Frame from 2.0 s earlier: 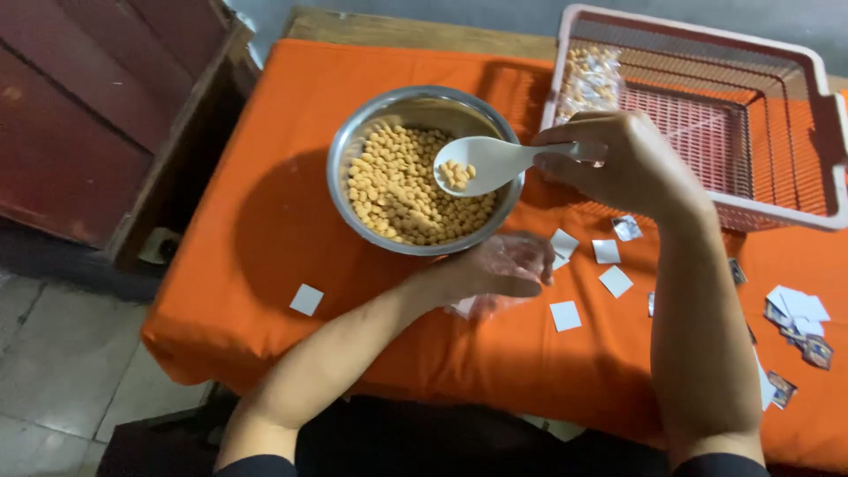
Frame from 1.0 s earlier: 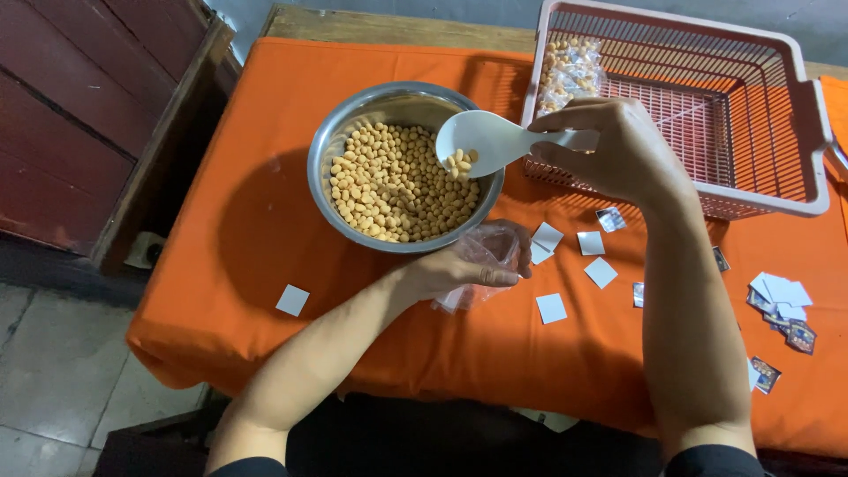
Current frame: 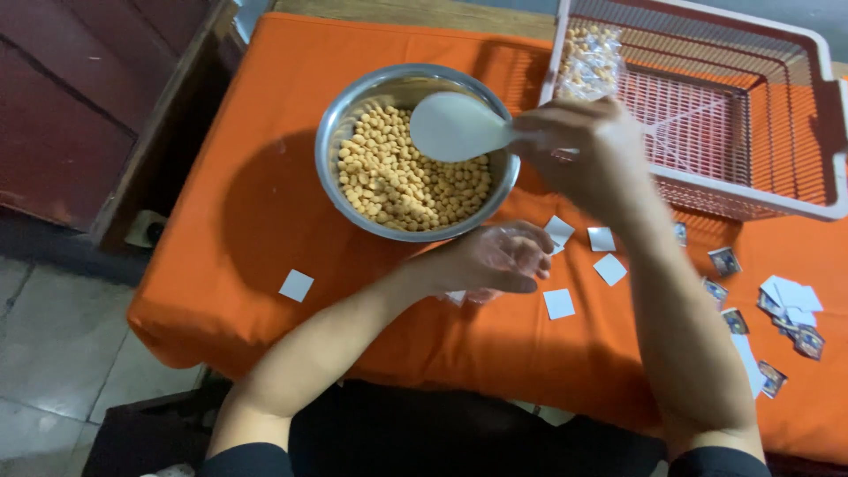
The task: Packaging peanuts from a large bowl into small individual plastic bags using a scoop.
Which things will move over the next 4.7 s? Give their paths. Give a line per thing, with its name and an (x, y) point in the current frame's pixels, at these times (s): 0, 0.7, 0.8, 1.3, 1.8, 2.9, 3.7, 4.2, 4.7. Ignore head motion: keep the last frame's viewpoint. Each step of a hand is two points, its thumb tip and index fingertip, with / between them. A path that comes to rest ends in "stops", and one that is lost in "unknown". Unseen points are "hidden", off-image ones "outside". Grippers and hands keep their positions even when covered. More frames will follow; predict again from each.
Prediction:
white plastic scoop: (488, 131) (484, 164) (510, 159) (555, 192) (524, 252) (517, 150) (497, 155) (533, 130) (543, 140)
small clear plastic bag: (496, 261) (490, 267) (490, 264) (499, 254) (491, 234) (516, 237) (523, 248) (523, 239) (521, 237)
left hand: (535, 289)/(549, 249) (530, 297)/(548, 270) (525, 284)/(536, 264) (532, 271)/(542, 251) (526, 280)/(548, 248) (540, 266)/(543, 225) (543, 282)/(554, 252) (534, 257)/(545, 224) (549, 261)/(545, 242)
right hand: (520, 139)/(510, 139) (528, 164)/(524, 149) (553, 167)/(543, 144) (591, 199)/(595, 184) (552, 270)/(513, 237) (551, 147)/(542, 137) (522, 164)/(514, 138) (560, 138)/(553, 118) (577, 145)/(570, 126)

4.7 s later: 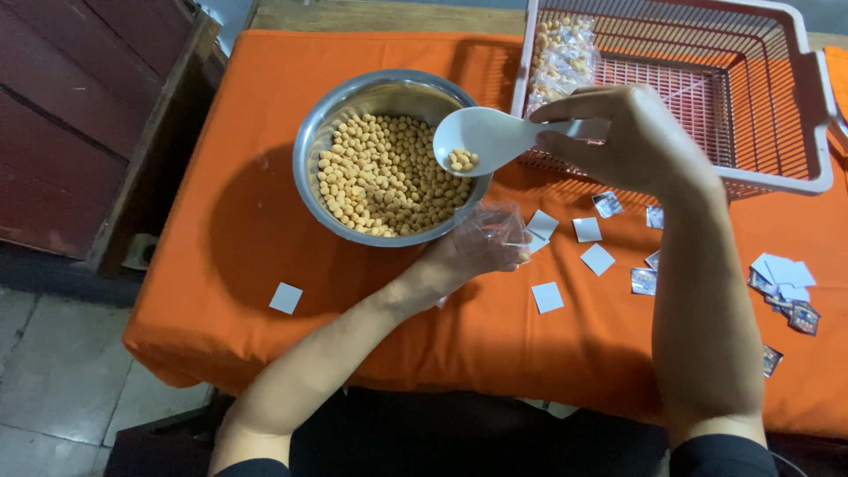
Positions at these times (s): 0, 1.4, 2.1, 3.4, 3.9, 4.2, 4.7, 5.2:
white plastic scoop: (509, 136) (422, 199) (489, 145) (538, 160) (425, 187) (443, 172) (497, 133) (505, 137)
small clear plastic bag: (493, 235) (495, 263) (489, 238) (488, 237) (498, 264) (492, 252) (488, 242) (485, 243)
left hand: (521, 257)/(518, 238) (520, 298)/(524, 260) (517, 262)/(488, 253) (516, 259)/(517, 230) (520, 291)/(523, 258) (515, 289)/(520, 236) (515, 266)/(515, 241) (513, 263)/(514, 231)
right hand: (543, 139)/(535, 121) (454, 201)/(433, 187) (528, 151)/(517, 127) (577, 169)/(579, 147) (449, 192)/(456, 189) (472, 173)/(457, 163) (525, 146)/(523, 123) (540, 146)/(532, 129)

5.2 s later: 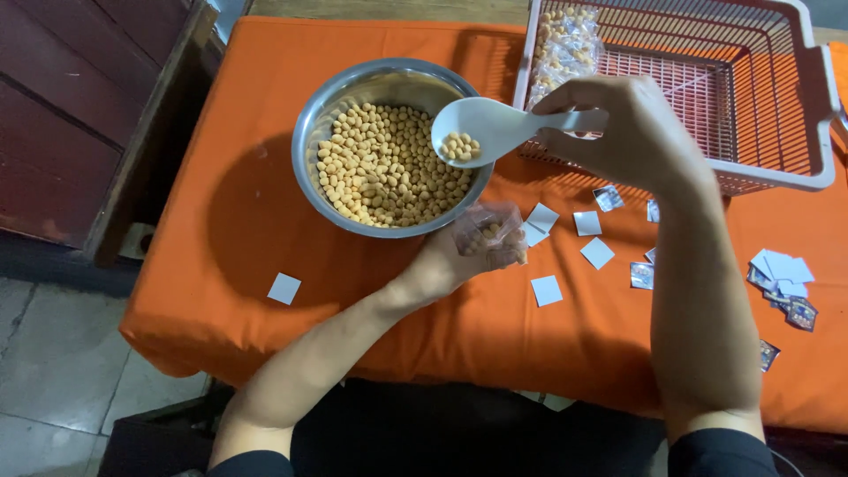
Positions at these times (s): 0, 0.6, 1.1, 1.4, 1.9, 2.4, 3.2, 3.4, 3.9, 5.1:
white plastic scoop: (510, 126) (534, 162) (437, 166) (440, 184) (490, 137) (538, 159) (545, 177) (535, 148) (438, 180) (539, 173)
left hand: (517, 254)/(518, 222) (512, 251)/(504, 205) (511, 251)/(516, 226) (524, 259)/(517, 234) (523, 262)/(518, 227) (522, 254)/(522, 248) (519, 257)/(519, 213) (519, 259)/(520, 235) (518, 270)/(517, 233) (520, 261)/(515, 230)
right hand: (546, 136)/(538, 118) (564, 168)/(569, 147) (455, 165)/(467, 171) (461, 188)/(452, 171) (522, 145)/(515, 130) (584, 172)/(567, 140) (579, 183)/(573, 168) (568, 158)/(569, 140) (454, 183)/(458, 174) (559, 177)/(577, 166)

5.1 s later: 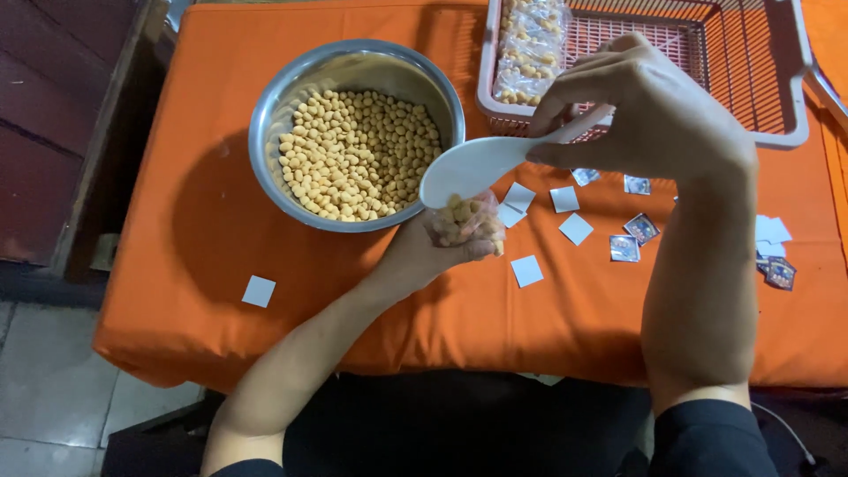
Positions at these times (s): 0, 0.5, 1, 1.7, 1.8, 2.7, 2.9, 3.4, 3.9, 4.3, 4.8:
white plastic scoop: (504, 154) (422, 157) (406, 149) stops
small clear plastic bag: (465, 223) (462, 223) (465, 247) (477, 230) (477, 228) (471, 227) (472, 223) (478, 230) (482, 232) stops
left hand: (492, 246)/(486, 214) (487, 243)/(486, 201) (506, 262)/(505, 202) (505, 262)/(480, 263) (498, 256)/(501, 247) (491, 225)/(484, 208) (491, 236)/(481, 218) (489, 228)/(490, 228) (502, 256)/(502, 219) (496, 246)/(501, 215) (508, 261)/(510, 229)
right hand: (522, 157)/(539, 144) (443, 162)/(444, 134) (490, 239)/(480, 232) (483, 245)/(461, 172) (491, 247)/(464, 165) (489, 259)/(459, 164) (499, 242)/(469, 179) (477, 231)/(468, 196) (489, 223)/(486, 190) (486, 223)/(475, 187) (478, 235)/(470, 208)

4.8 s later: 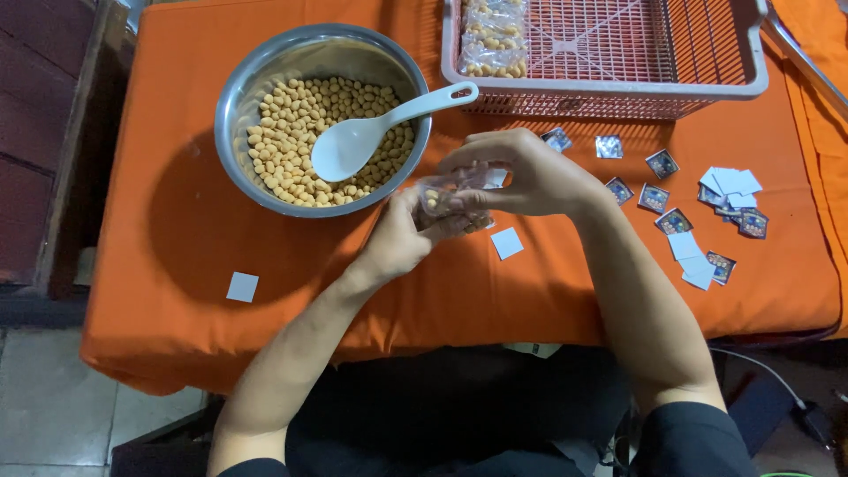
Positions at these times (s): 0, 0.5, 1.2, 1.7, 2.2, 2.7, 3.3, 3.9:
small clear plastic bag: (452, 196) (461, 192) (467, 137) (480, 122) stops
left hand: (485, 226)/(484, 195) (477, 224)/(470, 202) (464, 223)/(464, 194) (469, 229)/(473, 203) (471, 226)/(471, 220) (338, 250)/(403, 232) (453, 212)/(448, 153) (465, 226)/(470, 191)
right hand: (451, 200)/(442, 175) (473, 172)/(473, 170) (474, 121)/(477, 113) (469, 105)/(499, 81) (481, 94)/(506, 101) (387, 226)/(411, 233) (436, 197)/(441, 205) (479, 121)/(481, 160)

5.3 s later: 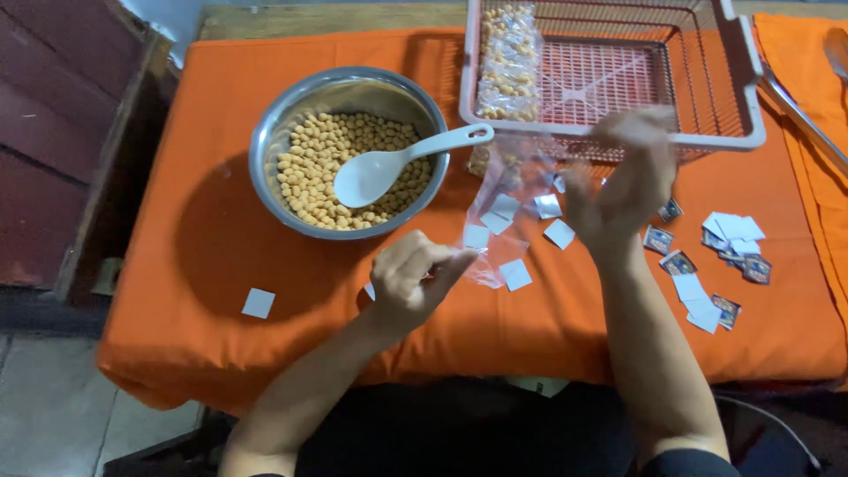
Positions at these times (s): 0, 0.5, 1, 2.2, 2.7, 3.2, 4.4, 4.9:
small clear plastic bag: (501, 212) (458, 169) (446, 204) (447, 192) (438, 189) (430, 197) (427, 217) (426, 210)
left hand: (473, 252)/(458, 260) (462, 233)/(446, 248) (470, 245)/(474, 249) (427, 227)/(420, 245) (408, 224)/(418, 206) (405, 219)/(402, 256) (424, 227)/(410, 222) (401, 229)/(432, 207)
right hand: (562, 161)/(597, 127) (477, 195)/(471, 184) (482, 191)/(494, 132) (454, 215)/(462, 214) (467, 202)/(467, 183) (459, 212)/(460, 225) (449, 231)/(446, 231) (464, 215)/(445, 197)

